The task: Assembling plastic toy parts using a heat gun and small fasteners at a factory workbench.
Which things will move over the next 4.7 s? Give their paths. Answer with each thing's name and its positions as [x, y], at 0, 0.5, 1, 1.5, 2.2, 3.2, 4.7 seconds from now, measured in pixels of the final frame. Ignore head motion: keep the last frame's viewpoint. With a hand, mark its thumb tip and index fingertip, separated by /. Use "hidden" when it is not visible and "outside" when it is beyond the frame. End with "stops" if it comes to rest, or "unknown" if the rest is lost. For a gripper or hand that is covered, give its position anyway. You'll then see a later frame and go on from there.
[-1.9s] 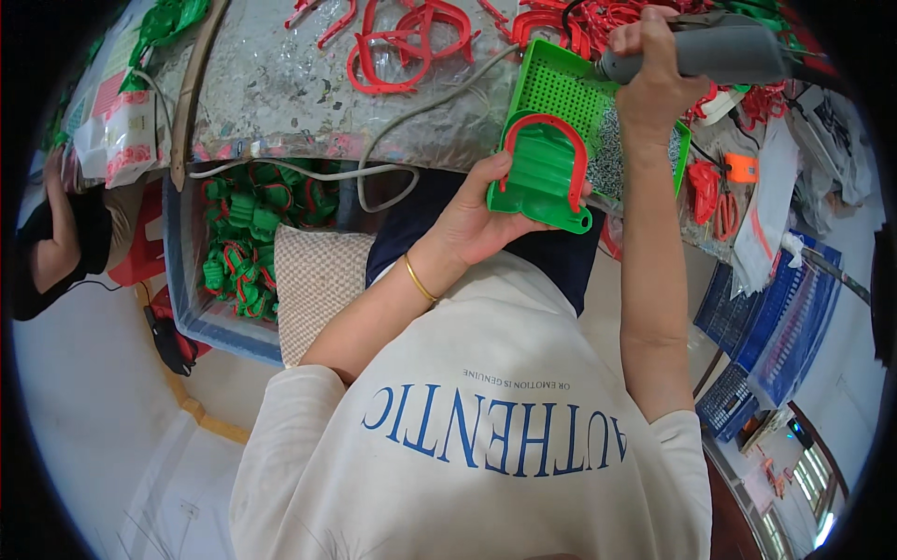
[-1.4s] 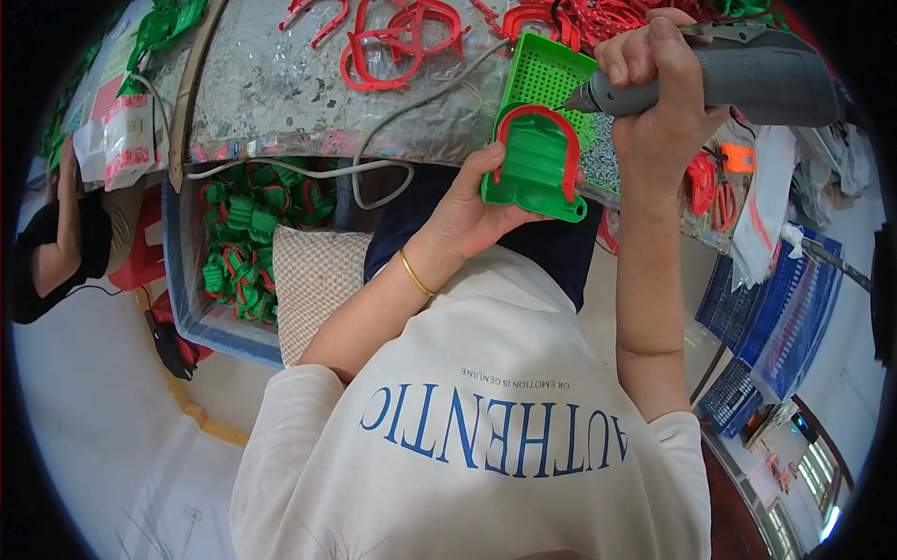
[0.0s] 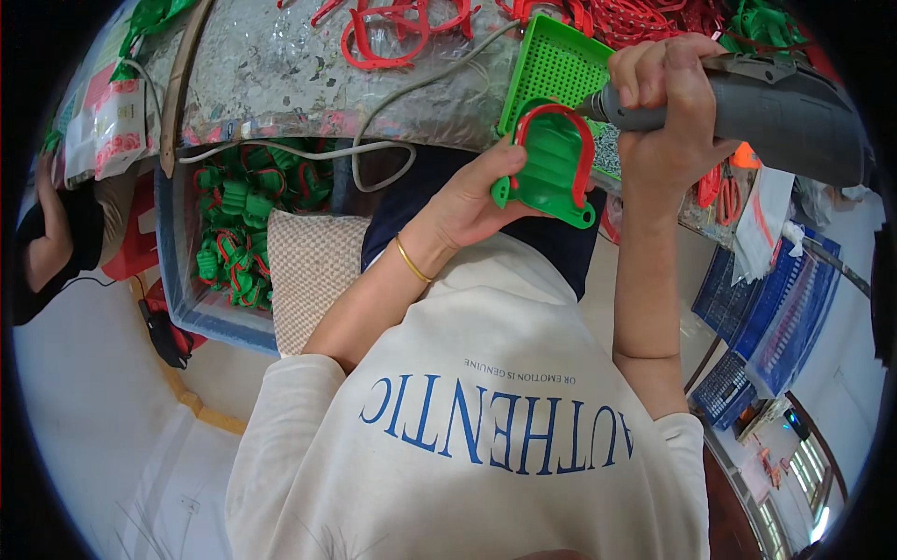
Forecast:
gray electric screwdriver: [736, 109] [755, 81] [677, 19] [672, 18] [765, 152] [750, 184] [706, 34]
green toy jaw with red teeth: [549, 164] [545, 156] [548, 153] [547, 154] [549, 145] [551, 147] [531, 130]
left hand: [522, 140]/[569, 134] [510, 121]/[573, 137] [506, 115]/[573, 135] [503, 114]/[574, 135] [513, 114]/[565, 122] [503, 115]/[565, 123] [476, 97]/[554, 105]
right hand: [677, 57]/[671, 64] [730, 25]/[711, 15] outside outside [778, 146]/[769, 121] [715, 150]/[695, 120] outside

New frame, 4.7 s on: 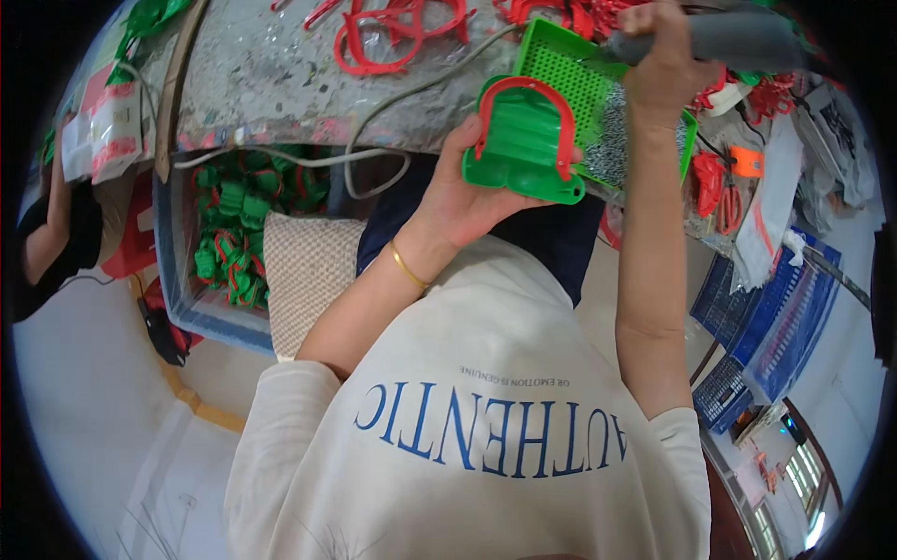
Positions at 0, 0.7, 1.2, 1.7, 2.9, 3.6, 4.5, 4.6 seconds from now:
gray electric screwdriver: [708, 39] [711, 143] [687, 154] [626, 176] [828, 106] hidden hidden hidden
green toy jaw with red teeth: [524, 140] [530, 157] [528, 162] [507, 162] hidden hidden hidden hidden
left hand: [468, 106]/[549, 113] [478, 117]/[549, 113] [482, 118]/[548, 115] [473, 133]/[520, 113] outside outside unknown
right hand: outside [613, 36]/[600, 13] [603, 36]/[594, 60] [612, 73]/[595, 103] [800, 109]/[804, 93] [704, 187]/[714, 173] unknown

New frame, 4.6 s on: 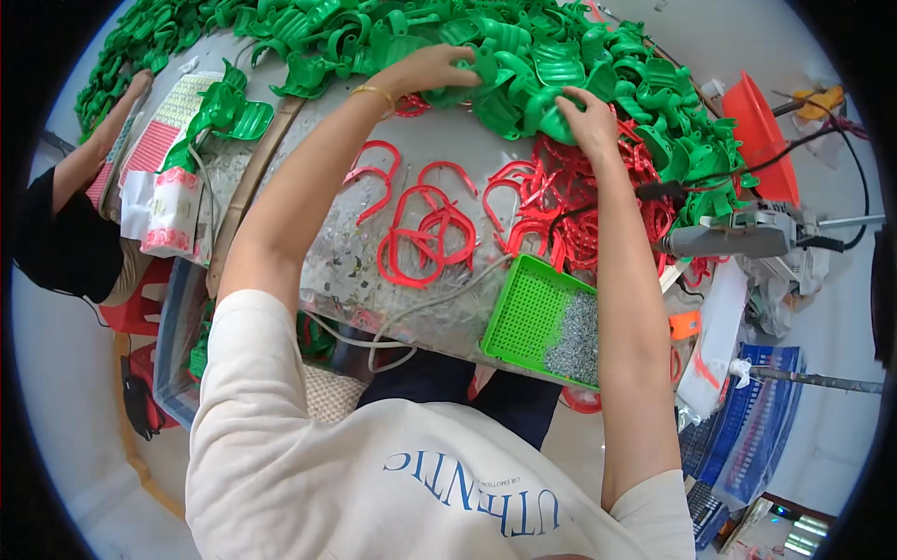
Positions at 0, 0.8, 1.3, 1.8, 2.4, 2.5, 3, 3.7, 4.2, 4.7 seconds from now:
bunch of green plastic shells: [519, 95] [444, 165] [379, 171] stops
bunch of green plastic shells: [708, 185] [708, 185] [708, 185] [680, 186] [549, 129] [521, 124] [525, 135] stops
left hand: [478, 85]/[472, 65] [385, 251]/[384, 214] [377, 276]/[369, 237] [375, 283]/[371, 237] [385, 289]/[374, 240] [385, 288]/[372, 239] [365, 280]/[348, 241] [378, 280]/[369, 237] [394, 272]/[386, 232] [384, 288]/[379, 251]
right hand: [556, 99]/[566, 90] [556, 308]/[566, 279] [725, 200]/[734, 196] [676, 185]/[688, 155] [577, 131]/[576, 103] [562, 122]/[561, 90] [635, 162]/[648, 139] [689, 171]/[690, 163] [619, 176]/[630, 149] [704, 308]/[716, 291]

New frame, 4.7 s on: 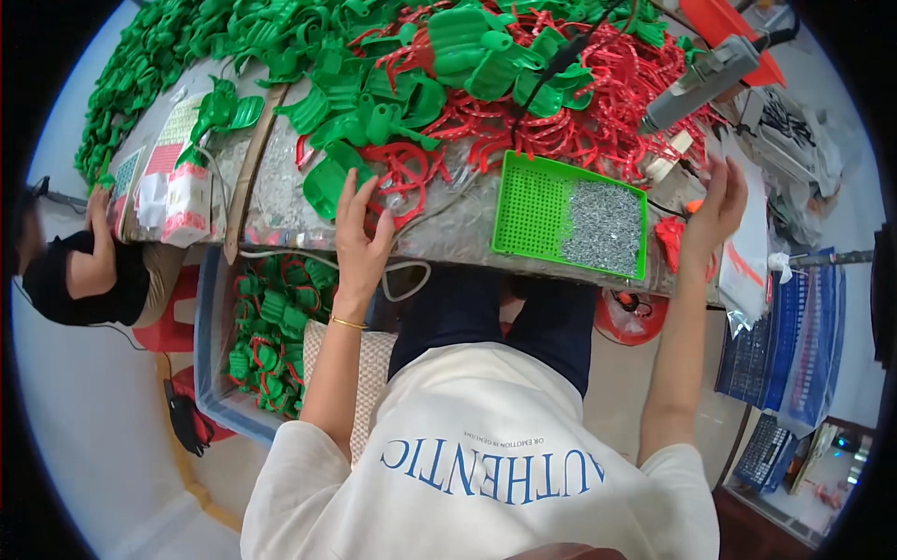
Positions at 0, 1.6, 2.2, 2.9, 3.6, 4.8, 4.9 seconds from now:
green plastic toy jaw shell: hidden [408, 293] [407, 283] [444, 266] [478, 265] stops
red U-shaped teeth strip: hidden [394, 168] [398, 140] [438, 229] [473, 252] [497, 251] [500, 251]
left hand: [386, 212]/[373, 177] [372, 285]/[415, 263] [370, 275]/[412, 255] [406, 261]/[448, 238] [430, 256]/[486, 237] [462, 292]/[457, 223] [467, 293]/[458, 224]
right hand: [708, 162]/[716, 145] [429, 221]/[429, 206] [443, 151]/[432, 152] [480, 237]/[478, 227] [512, 236]/[516, 229] [509, 249]/[509, 243] [510, 251]/[510, 244]

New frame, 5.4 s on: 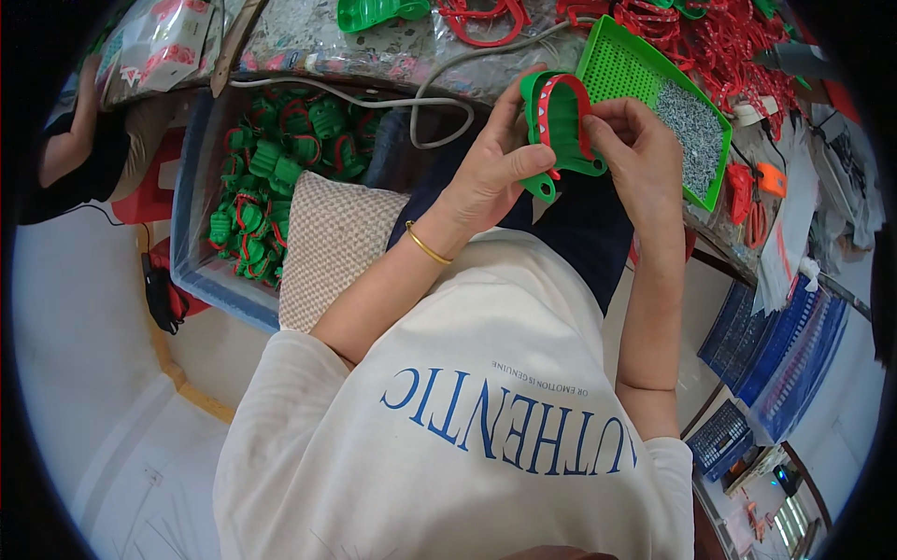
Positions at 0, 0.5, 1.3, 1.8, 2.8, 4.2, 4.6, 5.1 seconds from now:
green plastic toy jaw shell: [559, 132] [568, 134] [608, 200] [605, 196] [571, 161] [465, 83] [408, 70] [153, 45]
red U-shaped teeth strip: [563, 112] [571, 111] [625, 176] [618, 176] [583, 137] [469, 58] [401, 40] [146, 36]
left hand: [556, 155]/[535, 73] [567, 152]/[554, 79] [587, 161]/[637, 180] [587, 159]/[628, 181] [531, 131]/[600, 151] [406, 73]/[479, 52] [351, 70]/[432, 26] [135, 52]/[127, 50]

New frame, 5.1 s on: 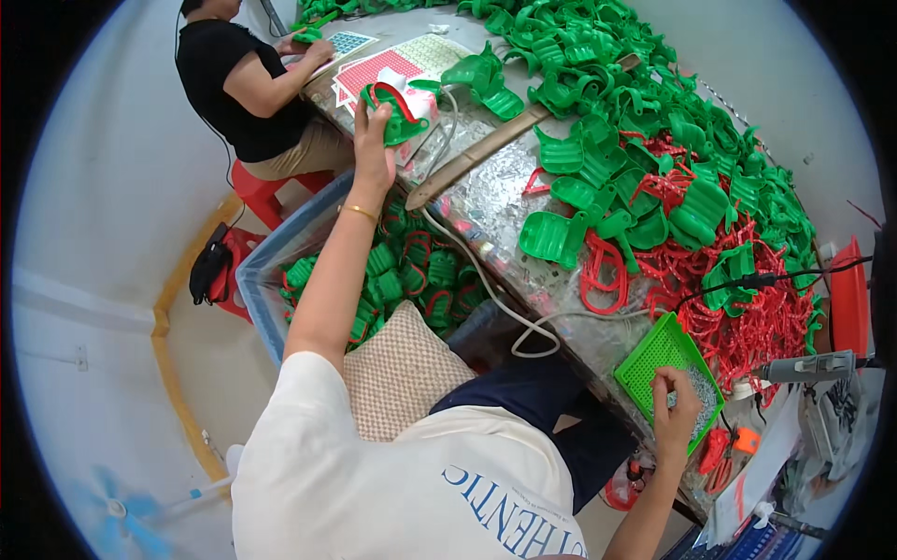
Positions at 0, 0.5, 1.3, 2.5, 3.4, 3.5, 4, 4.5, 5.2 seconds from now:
green plastic toy jaw shell: [394, 115] [336, 101] [348, 34] [593, 392] [602, 377] [599, 353] stops
red U-shaped teeth strip: [392, 97] [332, 82] hidden [614, 379] [619, 364] [614, 336] [607, 324] stops
white tissue: [415, 98] [381, 100] [385, 66] [622, 412] [665, 419] [705, 417] [689, 366] [677, 379] [676, 415]
left hand: [384, 106]/[373, 89] [308, 87]/[326, 78] [300, 25]/[340, 7] [584, 352]/[624, 384] [587, 341]/[632, 368] [580, 319]/[626, 337] [583, 315]/[613, 327] stops
right hand: [664, 378]/[664, 373] [661, 398]/[661, 392] [654, 395]/[655, 389] [610, 433]/[628, 404] [674, 434]/[686, 422] [706, 429]/[714, 418] [700, 373]/[704, 359] [684, 396]/[684, 382] [676, 427]/[685, 416]

